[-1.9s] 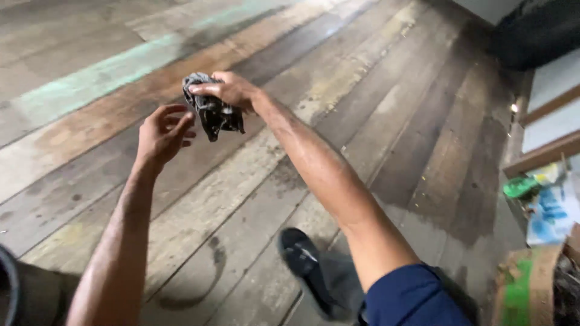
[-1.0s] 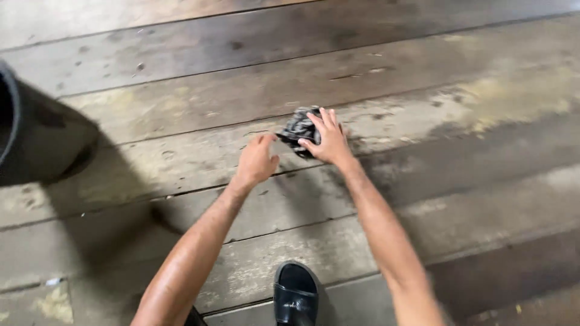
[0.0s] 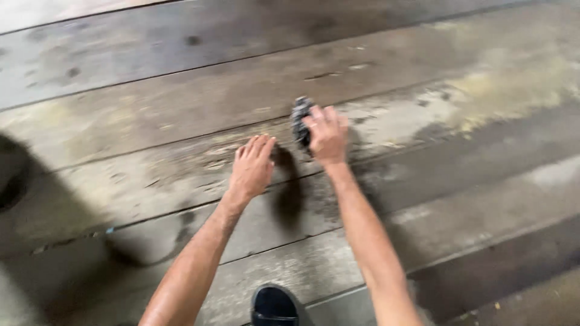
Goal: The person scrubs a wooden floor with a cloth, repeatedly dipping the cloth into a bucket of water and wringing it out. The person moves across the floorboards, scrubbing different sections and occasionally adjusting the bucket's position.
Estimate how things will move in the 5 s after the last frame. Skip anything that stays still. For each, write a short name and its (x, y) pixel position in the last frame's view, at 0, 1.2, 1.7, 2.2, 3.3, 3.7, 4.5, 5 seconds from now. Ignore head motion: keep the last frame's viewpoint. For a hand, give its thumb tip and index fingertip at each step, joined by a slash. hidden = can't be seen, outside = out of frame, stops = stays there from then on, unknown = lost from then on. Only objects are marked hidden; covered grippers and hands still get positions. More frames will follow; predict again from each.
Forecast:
dark grey patterned cloth: (305, 125) (289, 115) (214, 147) (291, 122) (277, 156) (186, 188) (220, 189) (233, 153)
left hand: (270, 165)/(274, 142) (200, 168)/(201, 149) (187, 181)/(186, 163) (227, 173)/(228, 164) (236, 192)/(240, 166) (163, 218)/(157, 183) (188, 197)/(189, 177) (175, 198)/(172, 178)
right hand: (316, 125)/(305, 121) (280, 133)/(272, 121) (231, 154)/(212, 150) (289, 131)/(281, 126) (286, 175)/(267, 166) (182, 197)/(177, 202) (221, 225)/(214, 206) (239, 160)/(225, 160)

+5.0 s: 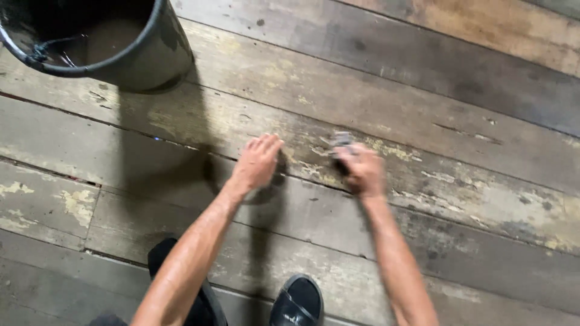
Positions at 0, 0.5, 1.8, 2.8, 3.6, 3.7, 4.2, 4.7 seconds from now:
dark grey patterned cloth: (343, 150) (301, 117) (205, 137) (209, 134) (342, 182) (297, 170) (378, 191) (347, 182)
left hand: (273, 159)/(283, 142) (255, 151)/(260, 132) (190, 153)/(191, 134) (189, 153)/(190, 133) (292, 160)/(303, 148) (283, 158)/(295, 147) (324, 168)/(339, 160) (277, 154)/(287, 144)
right hand: (344, 158)/(334, 152) (302, 132)/(290, 116) (204, 152)/(200, 147) (201, 152)/(202, 148) (342, 196)/(329, 179) (296, 186)/(287, 181) (375, 201)/(368, 191) (349, 200)/(337, 184)

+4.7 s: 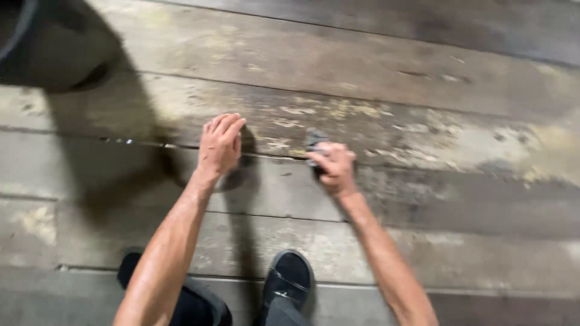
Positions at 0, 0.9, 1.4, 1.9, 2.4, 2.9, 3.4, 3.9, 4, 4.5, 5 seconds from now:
dark grey patterned cloth: (318, 150) (259, 87) (167, 88) (257, 95) (142, 121) (329, 144) (265, 149) (391, 153) (370, 148) (168, 148) (187, 103)
left hand: (237, 134)/(244, 122) (195, 127)/(193, 112) (143, 149)/(140, 130) (163, 134)/(162, 119) (133, 161)/(127, 142) (255, 149)/(266, 139) (234, 145)/(245, 131) (257, 143)/(268, 134) (246, 143)/(256, 133) (134, 156)/(130, 138) (182, 127)/(173, 73)
right hand: (324, 169)/(307, 154) (268, 104)/(252, 90) (158, 101)/(146, 97) (267, 112)/(251, 95) (138, 152)/(129, 136) (326, 157)/(323, 146) (256, 163)/(248, 156) (399, 178)/(387, 156) (372, 171)/(360, 152) (175, 166)/(152, 151) (184, 99)/(174, 62)

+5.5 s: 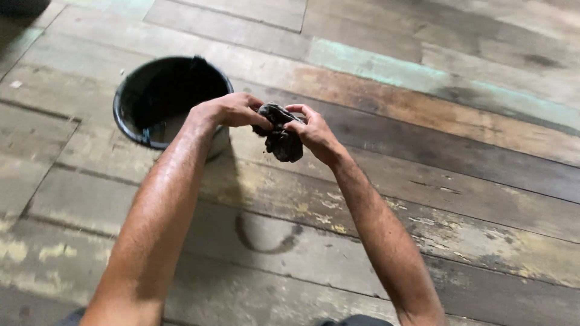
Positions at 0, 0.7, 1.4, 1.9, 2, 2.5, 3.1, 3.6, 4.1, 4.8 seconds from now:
dark grey patterned cloth: (280, 132) (329, 182) (377, 219) (421, 236) (445, 242) (383, 236) (472, 238) (389, 215) (453, 229) (453, 251)
left hand: (275, 126)/(268, 122) (331, 179)/(323, 174) (352, 219)/(356, 206) (404, 232)/(415, 223) (406, 233)/(420, 223) (382, 221)/(393, 214) (396, 221)/(408, 214) (385, 208)/(397, 204) (385, 209)/(394, 203) (389, 227)/(399, 221)
right hand: (284, 127)/(284, 108) (346, 179)/(347, 166) (384, 226)/(385, 217) (429, 247)/(420, 231) (454, 256)/(444, 240) (372, 238)/(373, 226) (469, 249)/(475, 235) (392, 224)/(387, 214) (450, 237)/(454, 226) (463, 256)/(454, 243)

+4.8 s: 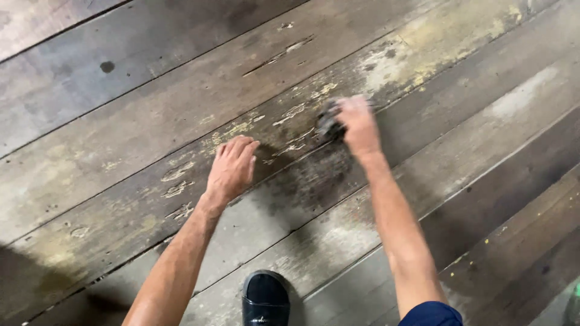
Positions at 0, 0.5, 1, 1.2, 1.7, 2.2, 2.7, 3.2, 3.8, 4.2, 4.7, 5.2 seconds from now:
dark grey patterned cloth: (334, 121) (273, 150) (166, 182) (211, 159) (209, 152) (273, 112) (227, 186) (322, 121) (191, 200) outside outside outside
left hand: (253, 158)/(257, 143) (250, 168)/(254, 146) (151, 219)/(141, 190) (195, 202)/(188, 173) (174, 176)/(170, 154) (186, 178)/(186, 155) (217, 167)/(224, 151) (262, 164)/(267, 149) (162, 191)/(169, 174) outside outside outside
right hand: (346, 119)/(331, 112) (274, 160)/(265, 150) (176, 198)/(160, 196) (222, 165)/(194, 164) (220, 154)/(206, 150) (290, 114)/(273, 108) (230, 194)/(212, 191) (337, 124)/(325, 119) (202, 208)/(176, 196) outside outside outside

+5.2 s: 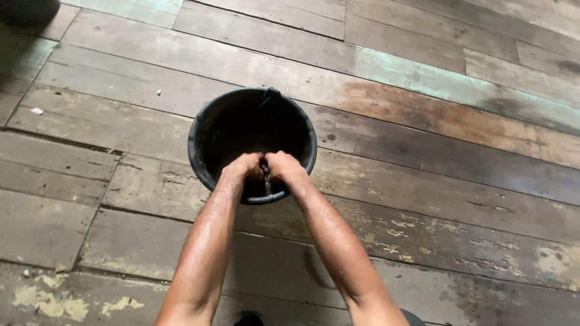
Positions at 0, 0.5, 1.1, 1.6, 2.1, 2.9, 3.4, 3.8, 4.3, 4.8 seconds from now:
dark grey patterned cloth: (265, 168) (259, 155) (257, 156) (255, 166) (258, 169) (250, 135) (251, 125) (250, 139) (241, 136) (259, 124)
left hand: (263, 176)/(266, 163) (258, 163)/(251, 160) (250, 164)/(250, 148) (247, 169)/(241, 162) (264, 138)/(249, 150) (262, 148)/(253, 132) (255, 114)/(246, 114) (252, 125)/(250, 125) (233, 124)/(229, 131) (247, 129)/(248, 132)
right hand: (271, 180)/(266, 167) (266, 166)/(269, 152) (265, 170)/(269, 163) (269, 174)/(267, 169) (265, 165)/(264, 137) (245, 168)/(246, 130) (250, 152)/(252, 149) (252, 163)/(249, 153) (243, 164)/(247, 147) (236, 136)/(262, 108)

